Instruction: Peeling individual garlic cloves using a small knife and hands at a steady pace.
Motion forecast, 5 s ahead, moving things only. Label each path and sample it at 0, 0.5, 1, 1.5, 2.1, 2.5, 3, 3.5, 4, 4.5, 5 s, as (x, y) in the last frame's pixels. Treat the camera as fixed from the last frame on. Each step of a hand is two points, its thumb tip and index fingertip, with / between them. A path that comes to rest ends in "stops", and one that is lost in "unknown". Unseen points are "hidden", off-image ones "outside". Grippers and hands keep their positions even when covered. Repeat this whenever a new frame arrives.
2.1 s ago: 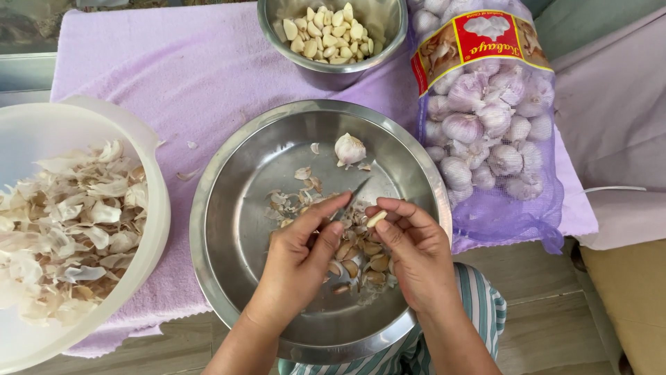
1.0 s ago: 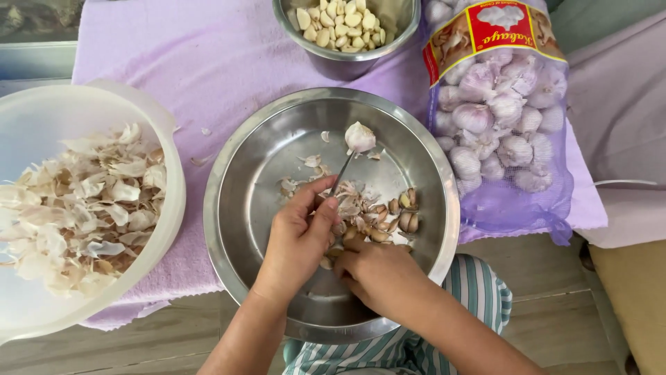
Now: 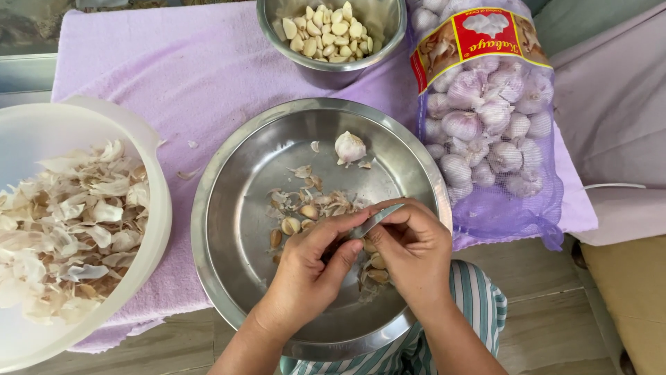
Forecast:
small knife with teal handle: (362, 229) (362, 223) (349, 216) (365, 227) (366, 227) (363, 225) (363, 225) (355, 217) (367, 226) (361, 220) (347, 214)
small garlic clove: (371, 220) (369, 221) (372, 213) (374, 211) (375, 214) (373, 214) (377, 210) (385, 203) (378, 207) stops
left hand: (358, 245)/(365, 214) (358, 239)/(365, 213) (349, 235)/(352, 205) (363, 244)/(370, 213) (362, 243)/(372, 212) (356, 238)/(368, 212) (355, 236)/(372, 208) (348, 233)/(356, 197) (362, 243)/(367, 198) (355, 236)/(367, 201) (343, 229)/(351, 191)
right hand: (367, 223)/(373, 226) (366, 222)/(372, 219) (374, 220)/(380, 213) (377, 218)/(376, 203) (374, 221)/(375, 208) (371, 222)/(373, 209) (381, 216)/(376, 195) (391, 208)/(389, 189) (384, 215)/(385, 201) stops

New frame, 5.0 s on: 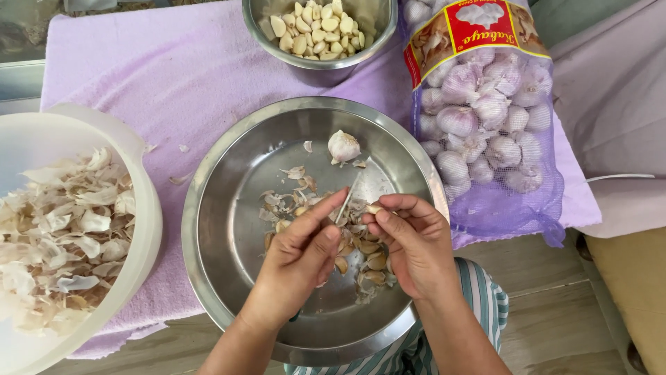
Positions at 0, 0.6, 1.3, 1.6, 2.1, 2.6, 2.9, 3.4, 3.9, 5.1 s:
small knife with teal handle: (339, 217) (358, 229) (360, 230) (362, 230) (354, 222) (361, 229) (361, 228) (340, 215) (363, 231) (362, 232)
left hand: (335, 233)/(343, 193) (352, 247)/(365, 210) (349, 245)/(363, 215) (352, 247)/(366, 215) (347, 243)/(352, 201) (355, 248)/(367, 214) (355, 245)/(368, 213) (335, 231)/(341, 196) (357, 250)/(368, 207) (357, 250)/(364, 203)
right hand: (379, 215)/(382, 201) (381, 214)/(382, 201) (380, 221)/(371, 203) (377, 225)/(375, 205) (370, 230)/(377, 209) (375, 223)/(394, 176) (377, 225)/(407, 168) (375, 224)/(381, 205) (376, 223)/(383, 197) (378, 222)/(384, 203)

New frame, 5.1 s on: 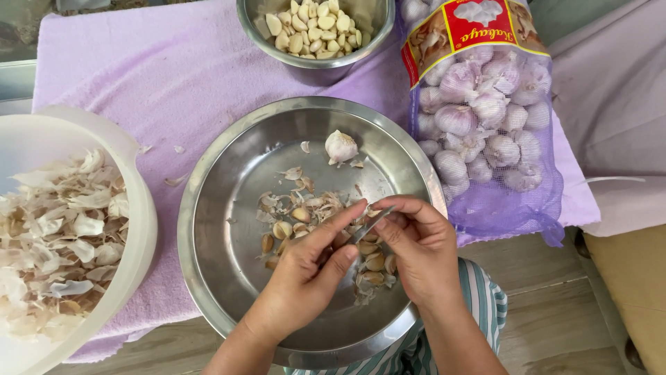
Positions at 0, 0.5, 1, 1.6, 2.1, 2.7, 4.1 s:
small knife with teal handle: (360, 233) (361, 231) (348, 221) (356, 228) (353, 229) (360, 229) (362, 230)
left hand: (355, 252)/(362, 204) (356, 249)/(368, 211) (344, 239)/(354, 201) (350, 249)/(362, 205) (343, 244)/(360, 205) (352, 248)/(366, 211) (354, 248)/(368, 212)

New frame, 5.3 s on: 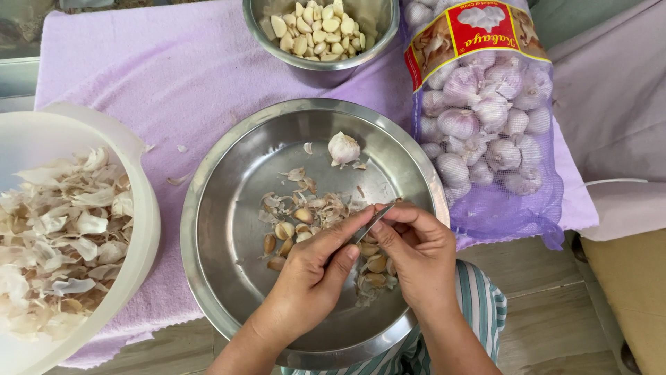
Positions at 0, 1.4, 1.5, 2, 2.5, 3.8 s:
small knife with teal handle: (363, 230) (279, 235) (282, 238) (270, 234) (288, 237) (311, 253)
handful of garlic skins: (333, 209) (316, 212) (323, 210) (302, 197) (323, 190) hidden
left hand: (358, 250)/(373, 210) (275, 210)/(276, 180) (278, 211)/(282, 181) (262, 208)/(270, 182) (274, 206)/(283, 184) (303, 212)/(312, 193)
right hand: (374, 227)/(382, 214) (319, 229)/(308, 215) (331, 211)/(321, 205) (294, 221)/(277, 181) (320, 186)/(318, 174) (348, 223)/(343, 211)

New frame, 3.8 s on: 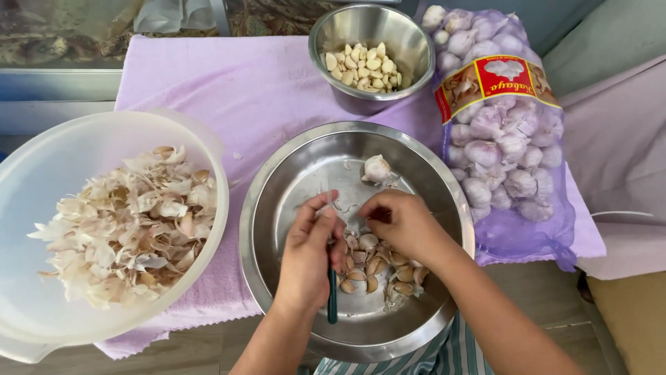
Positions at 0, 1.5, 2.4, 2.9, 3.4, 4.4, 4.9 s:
small knife with teal handle: (332, 250) (364, 231) (347, 231) (369, 231) (367, 230) (373, 233) (374, 232)
small garlic clove: hidden (375, 226) (382, 218) (381, 222) (378, 220) (384, 217) (387, 219)
left hand: (326, 210)/(334, 193) (359, 249)/(370, 225) (350, 237)/(357, 211) (367, 249)/(375, 219) (365, 246)/(374, 220) (370, 251)/(379, 215) (369, 247)/(381, 217)
right hand: (366, 224)/(361, 213) (378, 232)/(404, 193) (382, 226)/(397, 200) (382, 228)/(398, 196) (379, 228)/(397, 197) (392, 224)/(393, 211) (391, 226)/(390, 212)

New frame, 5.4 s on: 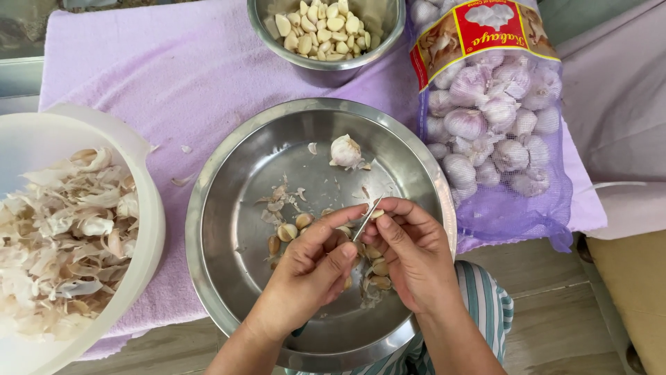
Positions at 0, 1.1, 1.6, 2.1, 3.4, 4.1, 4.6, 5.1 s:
small knife with teal handle: (360, 230) (362, 231) (366, 235) (344, 231) (366, 233) (366, 234) (347, 223) (369, 237)
small garlic clove: (377, 214) (375, 216) (380, 219) (381, 232) (377, 219) (379, 218) (387, 212) (380, 220)
left hand: (353, 247)/(365, 207) (357, 249)/(367, 217) (354, 251)/(370, 222) (339, 241)/(351, 208) (361, 253)/(374, 216) (358, 250)/(373, 217) (347, 240)/(354, 207) (366, 255)/(376, 217)
right hand: (382, 221)/(378, 206) (375, 223)/(375, 210) (380, 229)/(381, 209) (382, 238)/(381, 214) (380, 229)/(382, 215) (384, 229)/(386, 209) (396, 217)/(390, 205) (383, 228)/(381, 214)

